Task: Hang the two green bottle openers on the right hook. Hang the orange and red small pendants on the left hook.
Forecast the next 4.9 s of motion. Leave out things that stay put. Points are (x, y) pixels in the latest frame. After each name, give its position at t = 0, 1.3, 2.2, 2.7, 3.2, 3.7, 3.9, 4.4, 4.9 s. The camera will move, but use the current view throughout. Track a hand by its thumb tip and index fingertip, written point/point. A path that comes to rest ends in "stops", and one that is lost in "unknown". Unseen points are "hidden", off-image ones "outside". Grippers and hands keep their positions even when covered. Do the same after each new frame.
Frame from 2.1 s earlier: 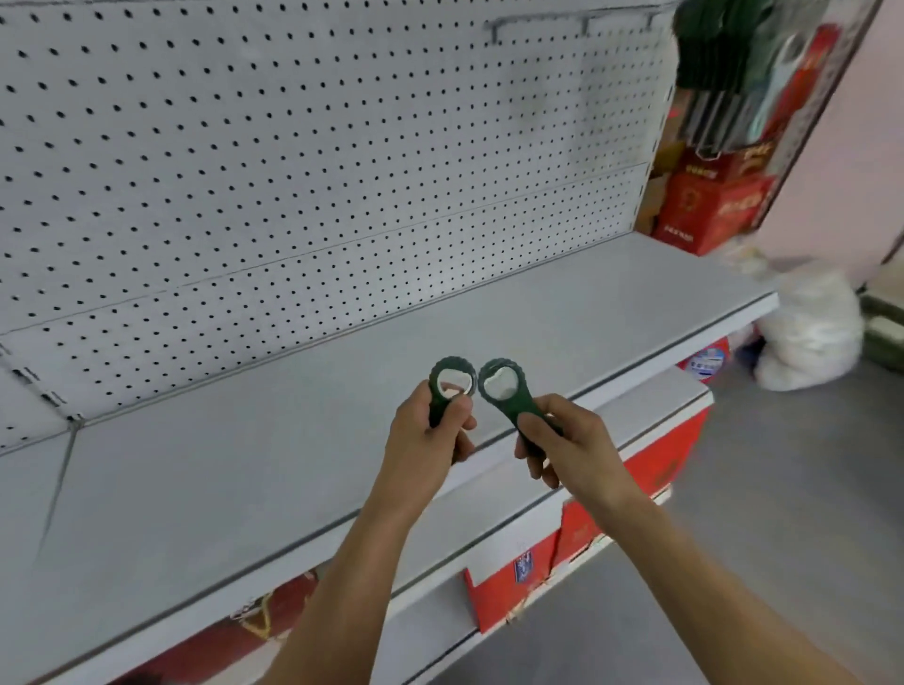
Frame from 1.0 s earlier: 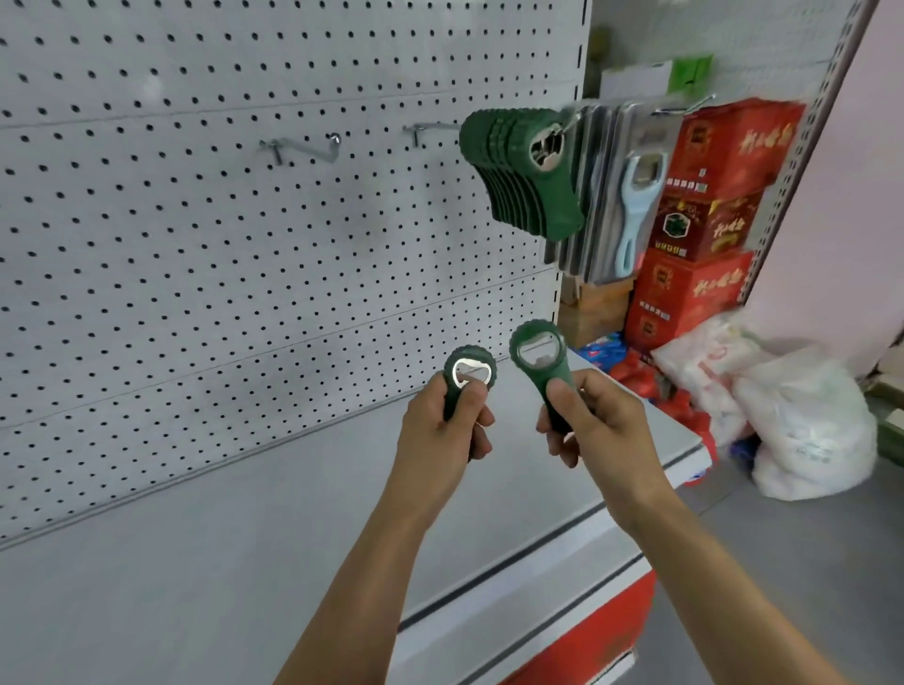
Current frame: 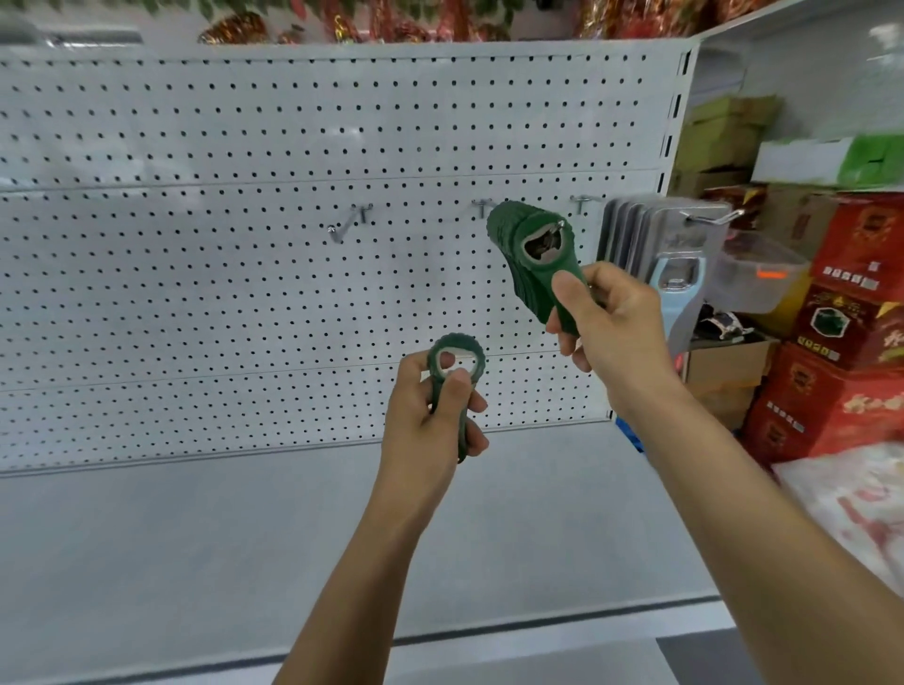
green bottle opener: (455, 379) (562, 250) (547, 270) stops
left hand: (458, 365)/(460, 363) (533, 397)/(530, 370) (408, 617)/(386, 576) outside outside outside outside outside outside
right hand: (562, 275)/(564, 298) (574, 274)/(568, 278) (439, 618)/(432, 579) outside outside outside outside outside outside

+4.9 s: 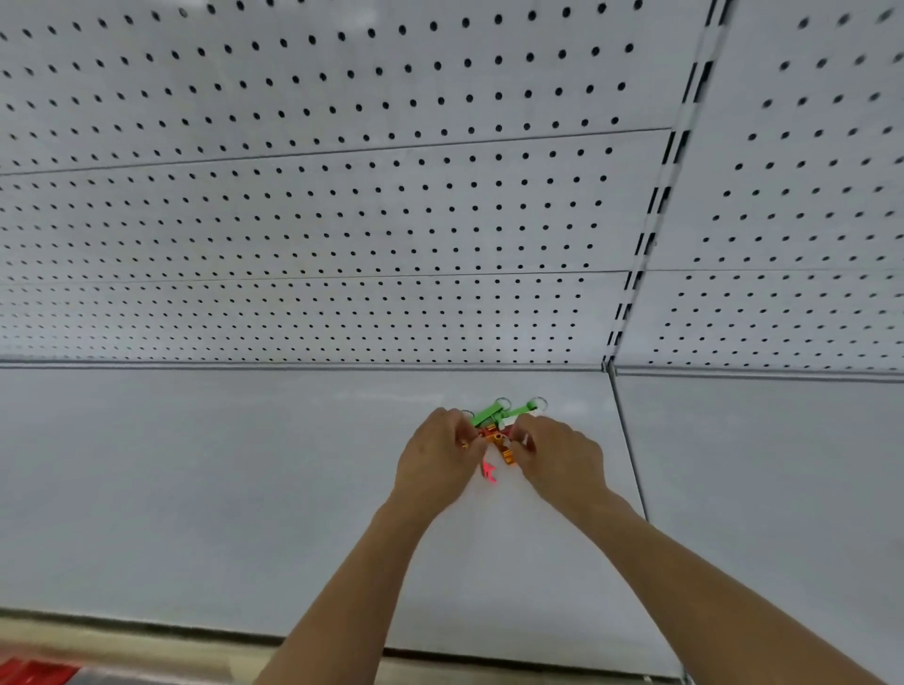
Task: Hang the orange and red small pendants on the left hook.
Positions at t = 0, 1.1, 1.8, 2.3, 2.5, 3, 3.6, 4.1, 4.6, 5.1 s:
orange keychain pendant: (497, 439) outside hidden hidden hidden hidden hidden hidden hidden hidden
red keychain pendant: (484, 463) outside outside hidden hidden hidden hidden hidden hidden hidden
left hand: (482, 437)/(474, 438) outside unknown
right hand: (513, 431)/(513, 434) outside unknown

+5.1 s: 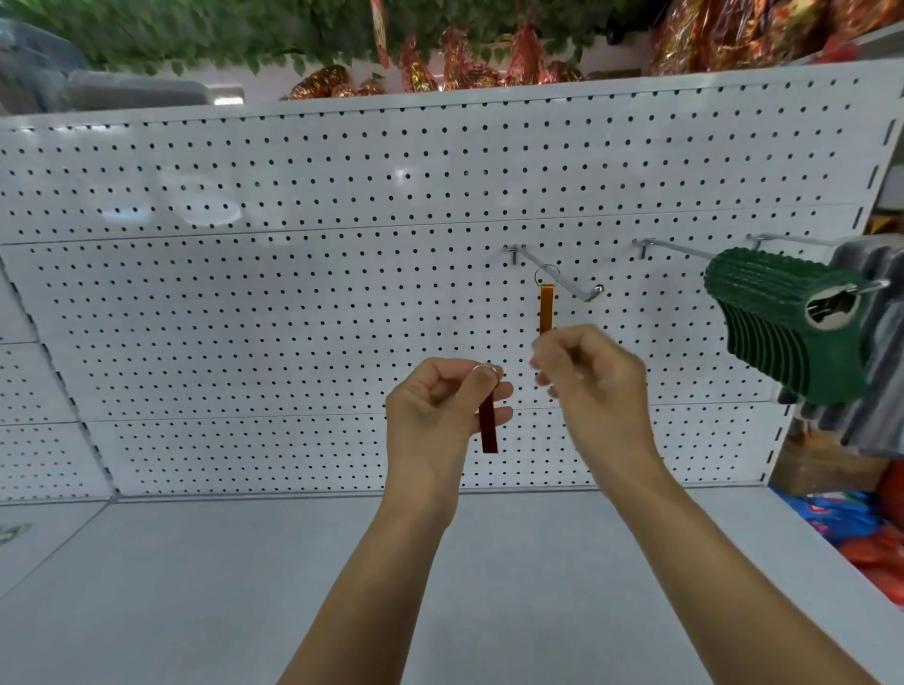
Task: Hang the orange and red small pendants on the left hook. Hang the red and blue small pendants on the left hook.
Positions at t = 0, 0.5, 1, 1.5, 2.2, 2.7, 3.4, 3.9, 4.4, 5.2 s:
red keychain pendant: (487, 422) (526, 424) (585, 347) (551, 331) (548, 320) stops
left hand: (489, 374)/(494, 375) (523, 379)/(528, 368) (596, 395)/(599, 364) (565, 420)/(557, 381) (545, 505)/(524, 462) outside/(335, 671) outside outside outside outside
right hand: (542, 344)/(536, 350) (537, 378)/(531, 388) (616, 296)/(608, 310) (572, 291)/(560, 302) (581, 413)/(573, 392) outside/(388, 670) outside outside outside outside

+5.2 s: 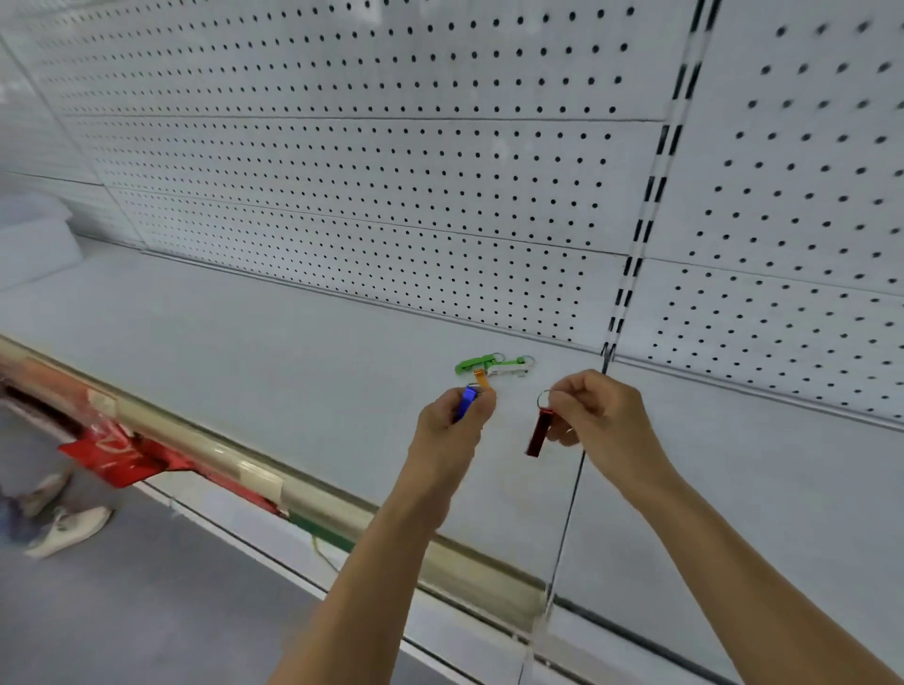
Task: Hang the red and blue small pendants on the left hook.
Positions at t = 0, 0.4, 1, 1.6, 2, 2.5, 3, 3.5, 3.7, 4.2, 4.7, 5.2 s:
red keychain pendant: (538, 434) (735, 636) outside hidden hidden hidden hidden hidden hidden hidden hidden hidden
blue keychain pendant: (465, 404) (674, 597) outside hidden hidden hidden hidden hidden hidden hidden hidden hidden
left hand: (490, 398)/(488, 419) (741, 590)/(713, 651) unknown
right hand: (554, 399)/(551, 404) (770, 590)/(759, 596) unknown

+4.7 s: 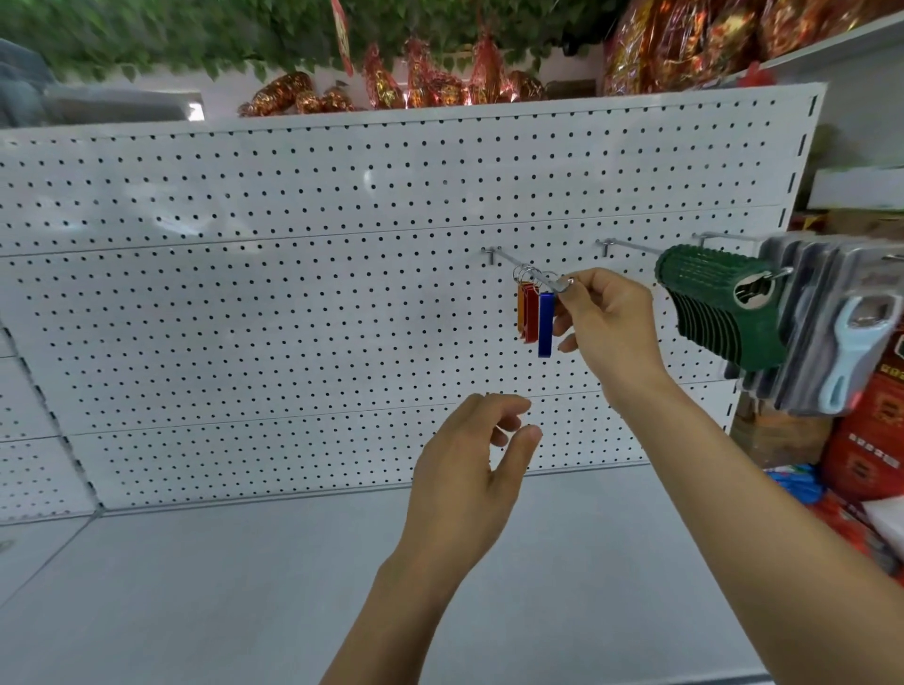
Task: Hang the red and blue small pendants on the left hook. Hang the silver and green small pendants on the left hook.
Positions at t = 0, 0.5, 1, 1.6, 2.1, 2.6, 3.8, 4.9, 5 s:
silver keychain pendant: outside outside outside outside outside outside outside (309, 613) (364, 602)
green keychain pendant: outside outside outside outside outside outside outside (237, 656) (292, 648)
left hand: (535, 426)/(537, 402) (522, 448)/(521, 431) (447, 586)/(440, 551) outside outside outside outside (290, 627)/(293, 654) (345, 620)/(351, 637)
right hand: (570, 283)/(553, 293) (565, 306)/(551, 313) (482, 572)/(473, 548) outside outside outside outside (331, 598)/(324, 598) (387, 584)/(381, 585)

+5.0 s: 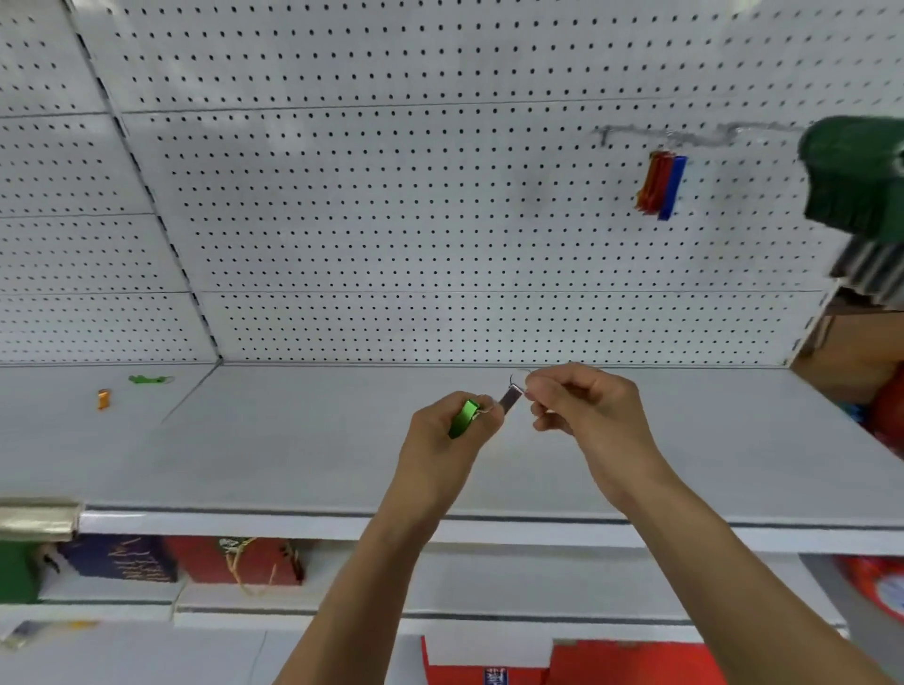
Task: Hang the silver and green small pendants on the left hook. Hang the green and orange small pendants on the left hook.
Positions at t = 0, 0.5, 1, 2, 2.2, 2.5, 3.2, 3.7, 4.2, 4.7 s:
silver keychain pendant: (510, 398) (694, 296) (720, 180) (677, 183) (677, 183) (677, 183) (677, 183) (677, 183) hidden hidden
green keychain pendant: (463, 417) (546, 359) (634, 298) (673, 229) (699, 222) (736, 177) (690, 185) (710, 185) hidden hidden
left hand: (497, 407)/(501, 420) (590, 333)/(604, 347) (631, 266)/(642, 277) (664, 191)/(675, 199) (686, 185)/(695, 192) (707, 206)/(710, 197) (641, 279)/(643, 267) (568, 380)/(557, 366) (317, 501)/(315, 484) (42, 506)/(55, 494)
right hand: (533, 385)/(527, 386) (709, 254)/(709, 258) (748, 129)/(749, 137) (701, 187)/(691, 198) (713, 183)/(708, 193) (755, 130)/(746, 144) (711, 146)/(703, 161) (611, 346)/(603, 323) (360, 505)/(356, 482) (113, 512)/(116, 498)

